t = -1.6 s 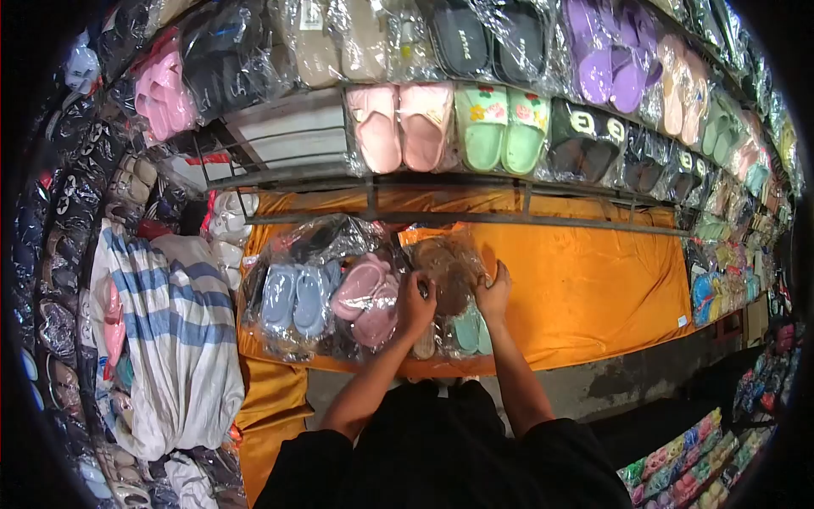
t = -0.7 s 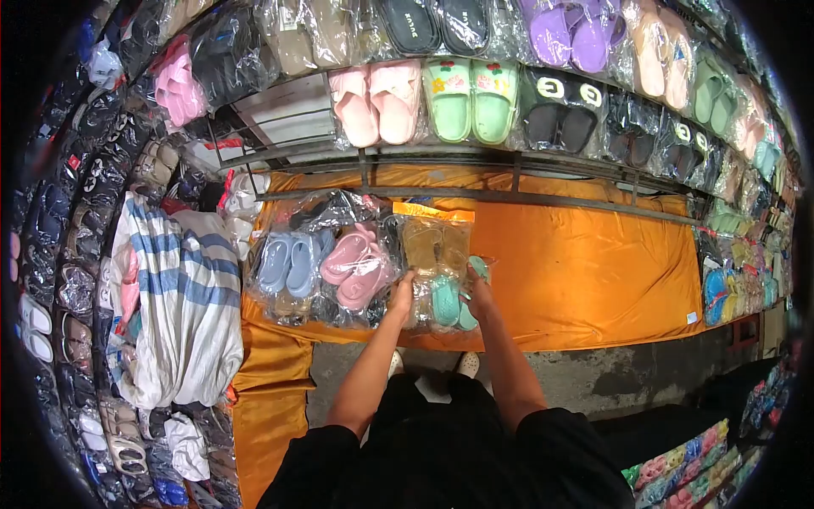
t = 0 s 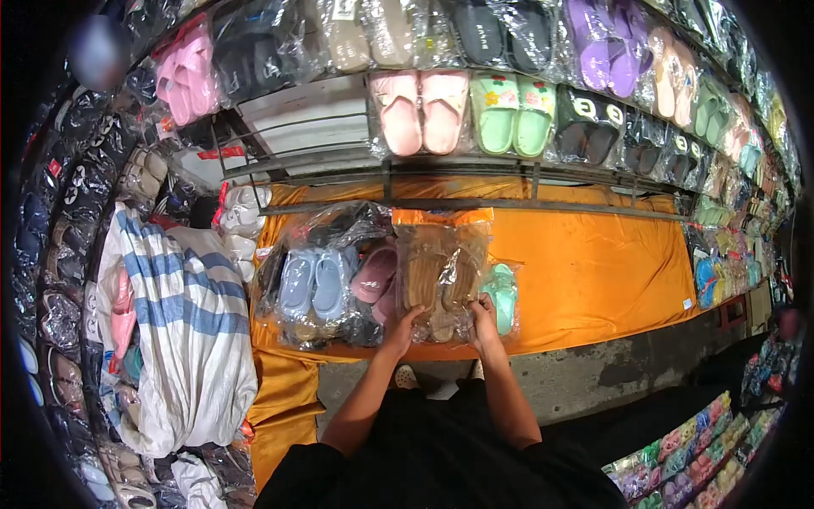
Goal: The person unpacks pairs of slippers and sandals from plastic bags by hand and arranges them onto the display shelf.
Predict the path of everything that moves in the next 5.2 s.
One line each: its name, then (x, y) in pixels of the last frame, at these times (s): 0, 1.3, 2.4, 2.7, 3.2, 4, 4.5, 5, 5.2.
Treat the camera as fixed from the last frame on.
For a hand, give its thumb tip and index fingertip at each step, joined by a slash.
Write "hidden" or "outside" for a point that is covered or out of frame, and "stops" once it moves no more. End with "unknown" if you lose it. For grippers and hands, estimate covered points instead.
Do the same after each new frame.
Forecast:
bagged brown sandals with orange header: (440, 274) (406, 278) (394, 274) (399, 276) (401, 267) (399, 258) (408, 260) (404, 277) (410, 291)
left hand: (420, 306)/(420, 298) (374, 308)/(374, 316) (351, 283)/(356, 278) (356, 279)/(361, 274) (359, 278)/(361, 272) (361, 269)/(355, 260) (355, 273)/(351, 268) (363, 307)/(363, 302) (371, 330)/(371, 328)
right hand: (470, 303)/(473, 297) (431, 315)/(433, 312) (450, 284)/(446, 292) (443, 282)/(435, 290) (454, 277)/(451, 274) (450, 263)/(457, 261) (448, 282)/(461, 269) (459, 303)/(460, 303) (461, 330)/(463, 327)

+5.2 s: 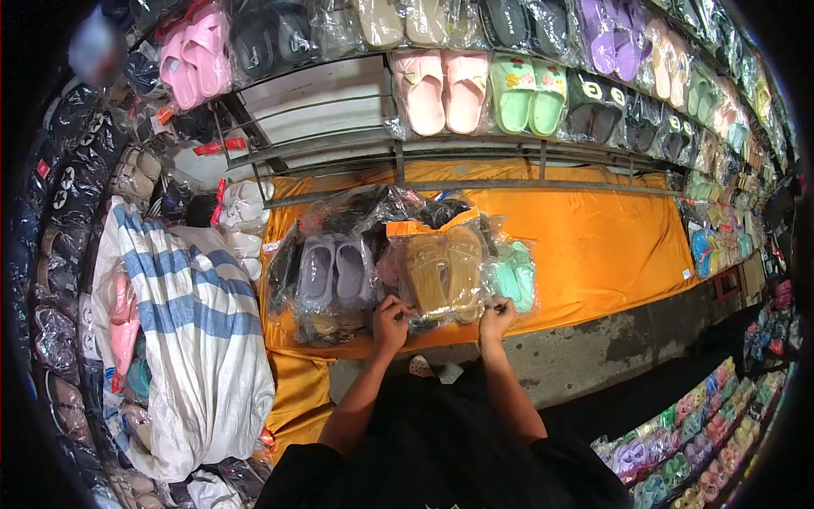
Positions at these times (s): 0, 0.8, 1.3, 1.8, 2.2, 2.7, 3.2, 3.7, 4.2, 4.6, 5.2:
bagged brown sandals with orange header: (444, 268) (443, 275) (441, 270) (395, 225) (335, 147) (357, 106) (356, 104) stops
bagged dusty pink sandals: (392, 270) (392, 270) (392, 270) (392, 270) (392, 270) (392, 270) (392, 270) (392, 270) (392, 270) (392, 270) (398, 233)
left hand: (407, 313)/(407, 311) (423, 313)/(426, 308) (420, 323)/(417, 311) (380, 288)/(371, 271) (311, 194)/(310, 181) (327, 133)/(314, 115) (327, 129)/(313, 109) (327, 132)/(308, 102) (326, 135)/(311, 101) (326, 157)/(321, 135) (373, 266)/(372, 254)
right hand: (496, 304)/(498, 301) (466, 308)/(472, 299) (471, 313)/(466, 305) (432, 269)/(433, 247) (363, 184)/(364, 179) (375, 124)/(381, 114) (373, 121)/(383, 115) (365, 123)/(378, 97) (360, 130)/(368, 99) (370, 151)/(376, 121) (417, 278)/(418, 264)

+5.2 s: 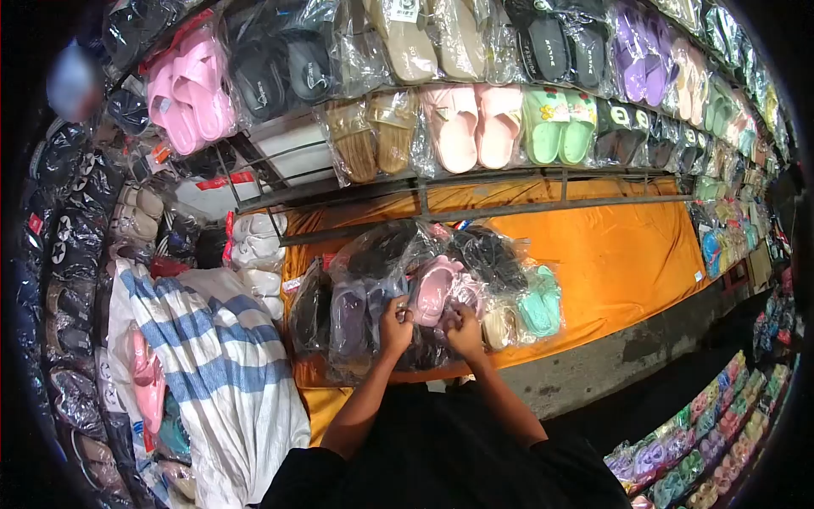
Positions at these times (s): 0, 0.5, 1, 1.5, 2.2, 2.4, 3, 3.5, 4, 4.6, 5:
bagged black slippers with red header: (379, 249) (379, 249) (377, 254) (365, 252) (340, 285) (341, 288) (326, 303) (313, 307) (329, 300) (342, 301) (337, 304)
left hand: (411, 313)/(408, 300) (423, 325)/(418, 313) (340, 299)/(339, 295) (322, 287)/(324, 283) (330, 321)/(327, 303) (331, 323)/(331, 317) (320, 351)/(317, 336) (300, 344)/(292, 328) (309, 337)/(302, 336) (316, 339)/(312, 338) (311, 340)/(325, 336)
right hand: (455, 320)/(455, 306) (453, 325)/(451, 317) (410, 269)/(411, 276) (404, 260)/(403, 264) (377, 294)/(382, 298) (378, 302)/(391, 302) (381, 347)/(383, 327) (379, 342)/(385, 331) (396, 334)/(391, 313) (397, 339)/(394, 340) (398, 340)/(395, 343)

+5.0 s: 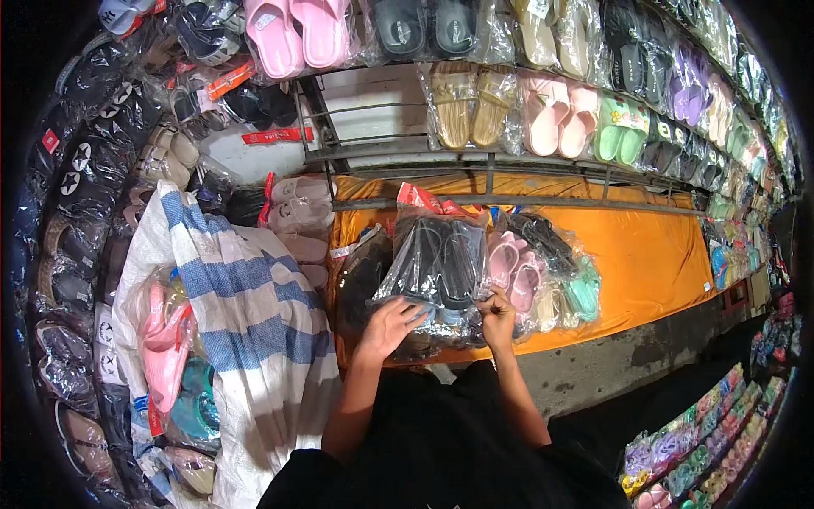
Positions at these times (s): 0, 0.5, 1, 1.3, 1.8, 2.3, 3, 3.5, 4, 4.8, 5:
bagged black slippers with red header: (436, 260) (434, 257) (394, 210) (374, 154) (379, 117) (378, 118) (349, 115) stops
left hand: (396, 300)/(408, 298) (411, 297)/(416, 300) (372, 259)/(373, 252) (352, 197)/(335, 176) (354, 143)/(339, 125) (350, 140)/(335, 125) (325, 147)/(305, 125) (416, 155)/(415, 135) (451, 137)/(443, 96) (533, 137)/(527, 107) (557, 141)/(559, 108)
right hand: (480, 306)/(479, 308) (495, 284)/(490, 277) (426, 243)/(433, 225) (406, 178)/(412, 159) (402, 132)/(409, 124) (404, 133)/(413, 130) (382, 141)/(388, 109) (460, 137)/(478, 117) (477, 123)/(497, 88) (584, 141)/(599, 125) (584, 135)/(604, 115)

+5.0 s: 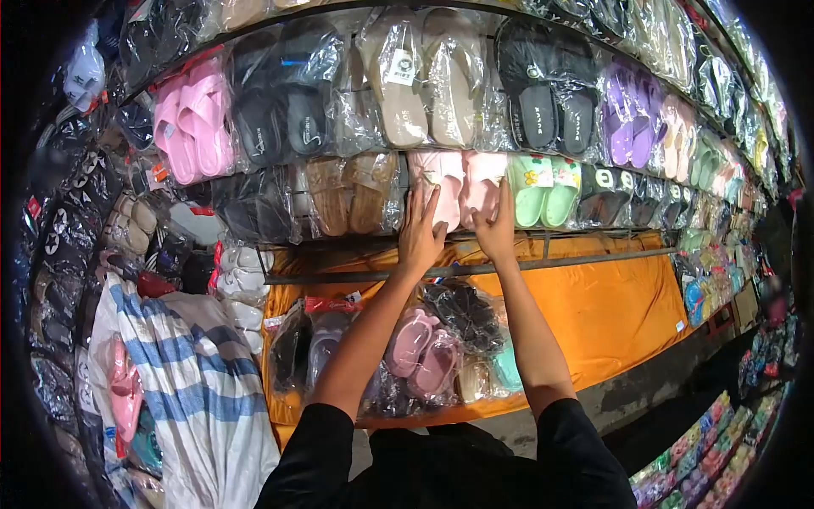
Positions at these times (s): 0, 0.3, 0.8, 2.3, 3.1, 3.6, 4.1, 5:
bagged green floral slides: (546, 191) (546, 191) (546, 191) (532, 187) stops
left hand: (442, 224)/(439, 188) (427, 222)/(427, 188) (438, 236)/(433, 208) (548, 230)/(562, 204) (560, 214)/(572, 184) (556, 227)/(565, 197) (451, 389)/(448, 372) (503, 383)/(491, 372)
right hand: (480, 210)/(506, 182) (468, 211)/(495, 177) (484, 217)/(503, 188) (602, 194)/(626, 186) (600, 191)/(617, 181) (600, 197)/(622, 182) (491, 360)/(508, 337) (534, 376)/(542, 367)

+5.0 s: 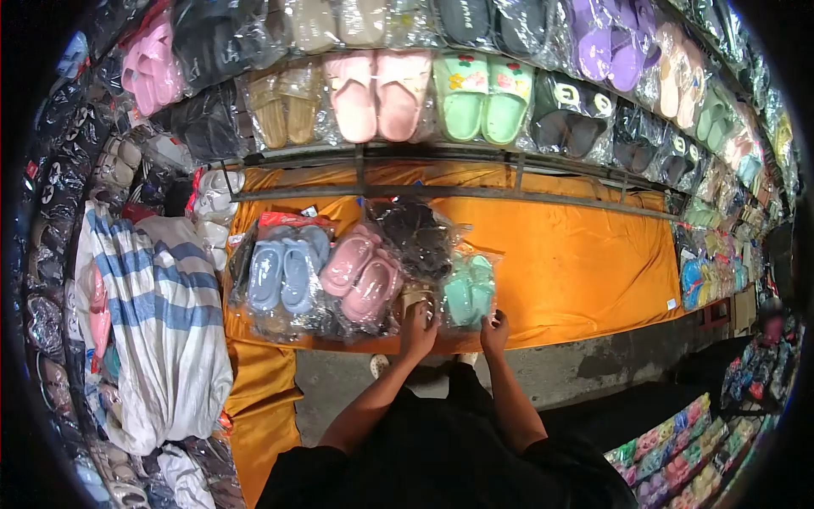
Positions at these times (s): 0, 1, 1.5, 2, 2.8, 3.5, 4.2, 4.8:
bagged mint green clogs: (469, 291) (538, 294) (545, 285) (548, 293) (544, 287) (540, 297) (547, 297) (535, 302)
left hand: (436, 317)/(425, 302) (523, 303)/(520, 308) (515, 288)/(513, 297) (513, 281)/(508, 294) (517, 293)/(514, 291) (504, 306)/(501, 297) (500, 316)/(506, 310) (502, 326)/(503, 324)
right hand: (485, 318)/(497, 310) (558, 309)/(553, 307) (566, 297)/(558, 300) (576, 291)/(577, 293) (567, 300)/(566, 296) (567, 304)/(571, 292) (575, 313)/(575, 308) (566, 318)/(561, 313)

